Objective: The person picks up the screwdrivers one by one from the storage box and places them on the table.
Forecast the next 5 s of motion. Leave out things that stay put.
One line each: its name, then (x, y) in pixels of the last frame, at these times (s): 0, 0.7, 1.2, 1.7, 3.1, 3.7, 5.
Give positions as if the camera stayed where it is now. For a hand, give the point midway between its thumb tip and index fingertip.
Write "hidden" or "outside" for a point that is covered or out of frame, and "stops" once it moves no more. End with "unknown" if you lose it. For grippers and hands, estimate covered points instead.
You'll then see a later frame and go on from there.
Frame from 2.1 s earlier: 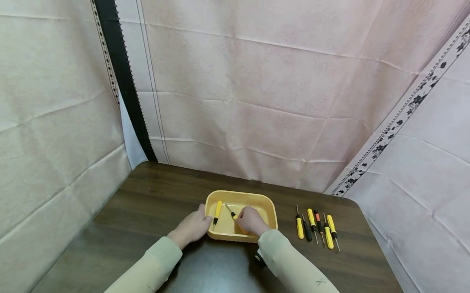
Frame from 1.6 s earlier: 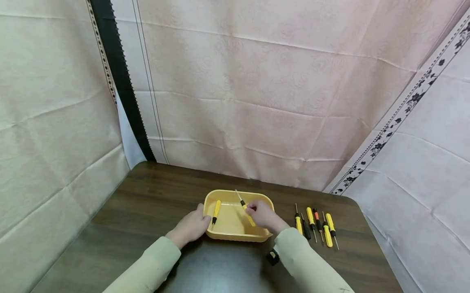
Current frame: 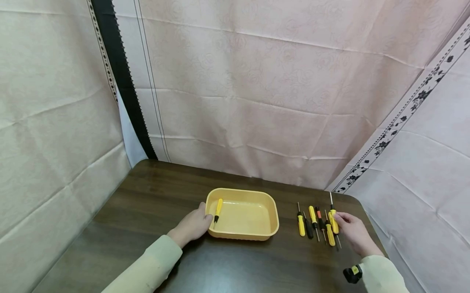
yellow-handled screwdriver with black collar: (333, 216) (345, 232) stops
right hand: (332, 214) (345, 231) (344, 233) (343, 234) (349, 234) (344, 220) (293, 198)

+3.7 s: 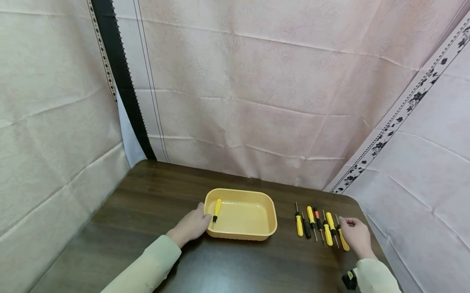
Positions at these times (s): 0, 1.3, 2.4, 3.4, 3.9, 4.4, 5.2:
yellow-handled screwdriver with black collar: (217, 212) (217, 212) (217, 212) (218, 213) (225, 215) (225, 215) (228, 208)
right hand: (341, 220) (291, 198) (242, 203) (221, 212) (223, 212) (223, 213) (228, 206)

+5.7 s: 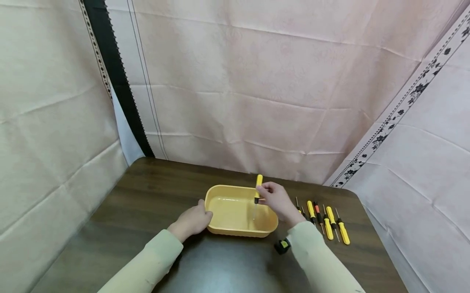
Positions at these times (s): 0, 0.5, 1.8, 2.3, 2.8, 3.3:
yellow-handled screwdriver with black collar: (258, 193) (291, 207) (304, 245) (304, 250) stops
right hand: (256, 188) (290, 202) (302, 240) (303, 246) stops

